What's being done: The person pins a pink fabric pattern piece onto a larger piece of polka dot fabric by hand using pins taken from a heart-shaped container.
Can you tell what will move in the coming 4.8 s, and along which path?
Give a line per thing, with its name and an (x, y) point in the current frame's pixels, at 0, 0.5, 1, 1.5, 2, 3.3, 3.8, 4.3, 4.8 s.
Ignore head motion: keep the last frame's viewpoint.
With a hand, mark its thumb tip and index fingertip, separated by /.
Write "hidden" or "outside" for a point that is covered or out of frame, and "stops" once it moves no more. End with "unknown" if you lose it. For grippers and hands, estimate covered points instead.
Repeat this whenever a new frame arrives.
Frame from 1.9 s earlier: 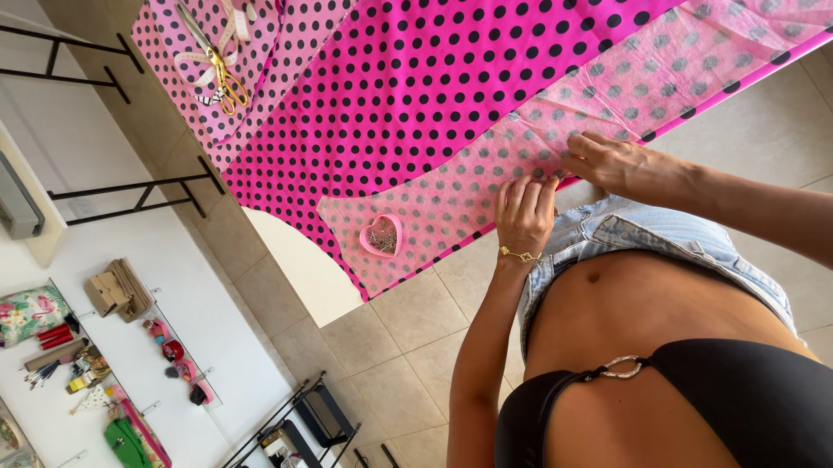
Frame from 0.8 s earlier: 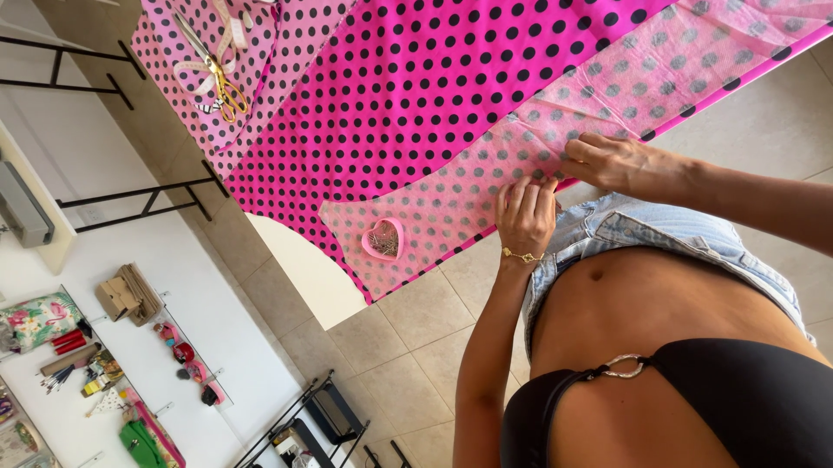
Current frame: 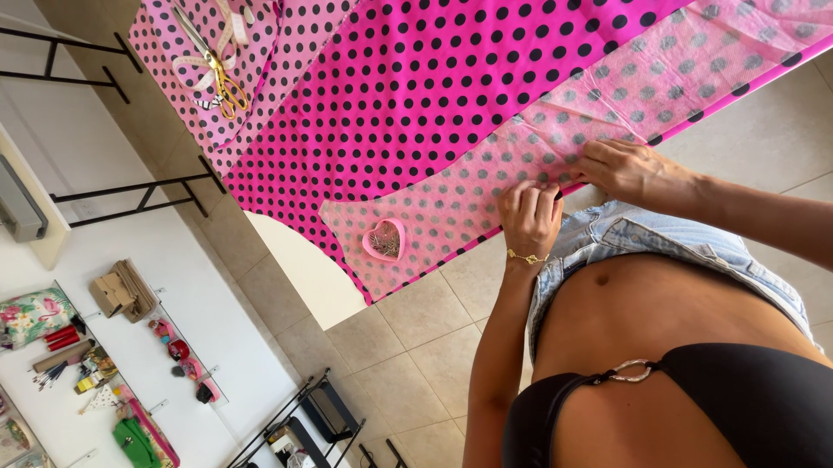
pink heart-shaped pin container: (384, 241) (384, 241) (384, 241) (384, 241) (384, 241) (384, 241) (380, 237) (468, 199) (633, 121)
left hand: (553, 184)/(555, 187) (551, 183)/(555, 195) (548, 185)/(556, 195) (549, 188)/(556, 196) (548, 186)/(555, 194) (450, 193)/(428, 164) (401, 227)/(340, 231) (500, 194)/(432, 172) (680, 135)/(602, 79)

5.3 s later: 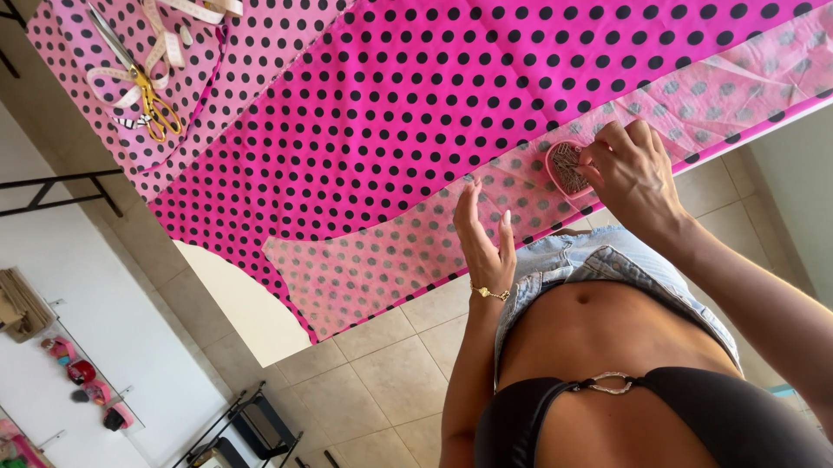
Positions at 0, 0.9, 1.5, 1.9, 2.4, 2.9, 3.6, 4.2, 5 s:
yellow-headed sewing pin: hidden hidden (705, 136) (708, 135) (684, 154) (683, 157) (682, 156) (676, 166) hidden
left hand: (503, 211)/(472, 188) (707, 219)/(691, 161) (713, 194)/(695, 150) (666, 207)/(666, 163) (664, 207)/(664, 165) (661, 210)/(669, 166) (651, 206)/(665, 177) (648, 204)/(667, 175) (675, 206)/(668, 173)
right hand: (580, 164)/(590, 159) (777, 87)/(781, 79) (713, 132)/(706, 131) (720, 139)/(698, 121) (696, 157)/(684, 150) (701, 154)/(689, 148) (705, 147)/(691, 145) (681, 165)/(678, 141) (585, 179)/(586, 165)

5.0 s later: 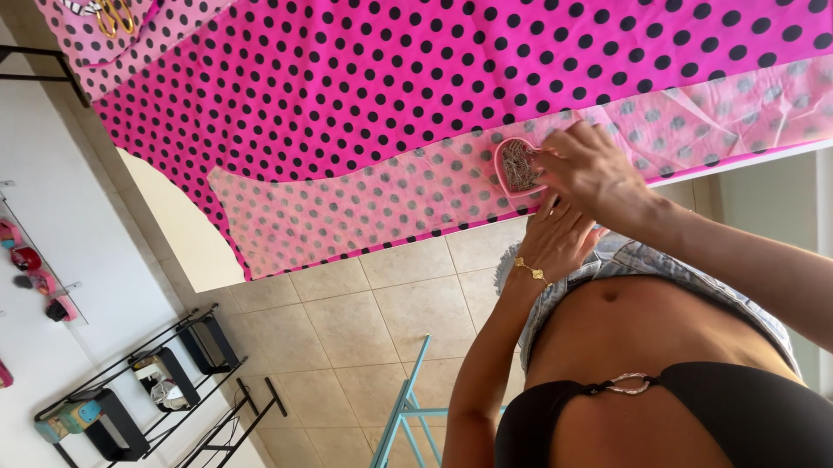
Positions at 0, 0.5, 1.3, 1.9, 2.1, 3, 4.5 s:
left hand: (606, 228)/(608, 195) (608, 230)/(611, 201) (608, 232)/(611, 199) (607, 231)/(609, 201) (610, 232)/(615, 196) (742, 197)/(721, 143) (732, 199)/(738, 154)
right hand: (528, 183)/(532, 170) (513, 190)/(518, 173) (526, 162)/(530, 153) (511, 173)/(516, 159) (519, 164)/(521, 149) outside (772, 153)/(757, 144)

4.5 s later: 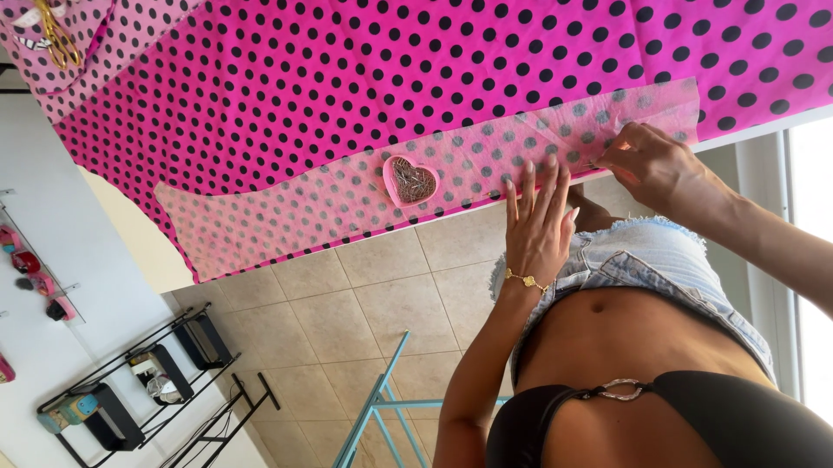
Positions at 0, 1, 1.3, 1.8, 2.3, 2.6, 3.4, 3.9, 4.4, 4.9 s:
left hand: (575, 208)/(567, 170) (576, 208)/(569, 167) (576, 208)/(568, 167) (569, 204)/(568, 172) (565, 203)/(569, 172) (614, 194)/(607, 150) (596, 181)/(598, 162) (528, 169)/(549, 137) (651, 197)/(646, 152) (673, 179)/(654, 124)
right hand: (611, 166)/(596, 158) (628, 158)/(596, 152) (624, 153)/(602, 155) (603, 152)/(597, 151) (603, 161)/(600, 139) (699, 121)/(670, 121) (429, 174)/(423, 169) (424, 182)/(423, 176) (543, 128)/(540, 111) (712, 96)/(709, 96)

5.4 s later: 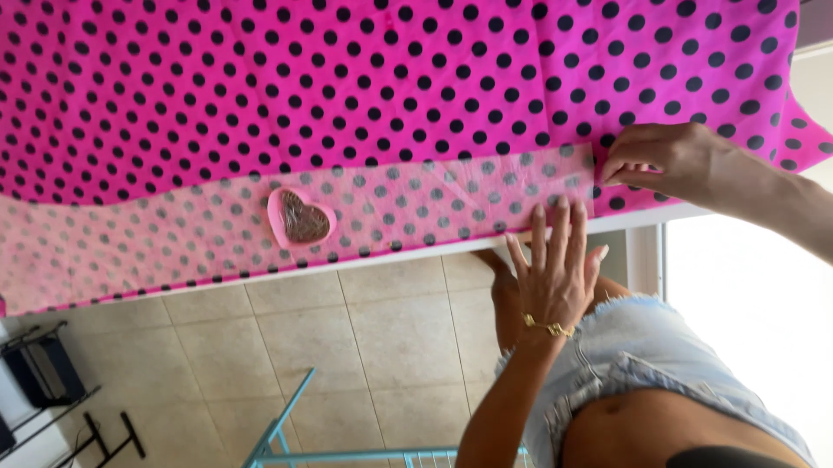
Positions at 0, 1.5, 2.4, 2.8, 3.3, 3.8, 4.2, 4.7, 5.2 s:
sewing pin: (600, 182) (581, 197) (591, 199) (603, 202) (603, 200) (606, 208) hidden hidden hidden
left hand: (606, 244)/(577, 205) (594, 258)/(586, 222) (598, 266)/(598, 230) (600, 249)/(606, 218) (607, 207)/(629, 224) (606, 215)/(630, 224) (630, 268)/(642, 255) (433, 377)/(456, 319) (88, 318)/(77, 294)
right hand: (615, 188)/(603, 179) (613, 195)/(580, 198) (604, 196)/(589, 203) (607, 195)/(597, 203) (604, 195)/(605, 204) (608, 202)/(605, 210) (594, 180)/(574, 166) (533, 198)/(530, 178) (326, 230)/(316, 202)

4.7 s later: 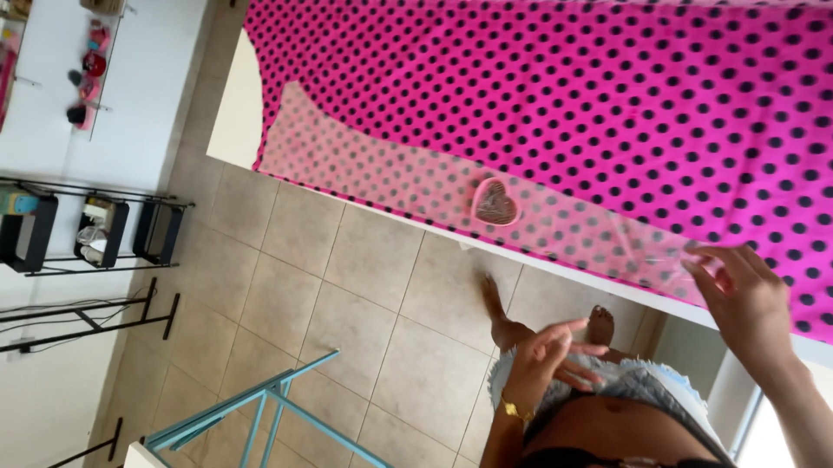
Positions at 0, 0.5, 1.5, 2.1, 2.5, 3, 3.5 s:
sewing pin: hidden hidden hidden (487, 208) (422, 197) (370, 166) (403, 154)
left hand: (568, 340)/(588, 321) (330, 196)/(328, 180) (314, 129)/(297, 108) (321, 137)/(301, 111) (416, 207)/(418, 183) (369, 173)/(367, 165) (368, 178)/(383, 158)
right hand: (688, 269)/(692, 254) (499, 225)/(506, 203) (499, 206)/(504, 196) (491, 212)/(493, 210) (426, 202)/(429, 202) (375, 168)/(374, 161) (405, 157)/(405, 149)

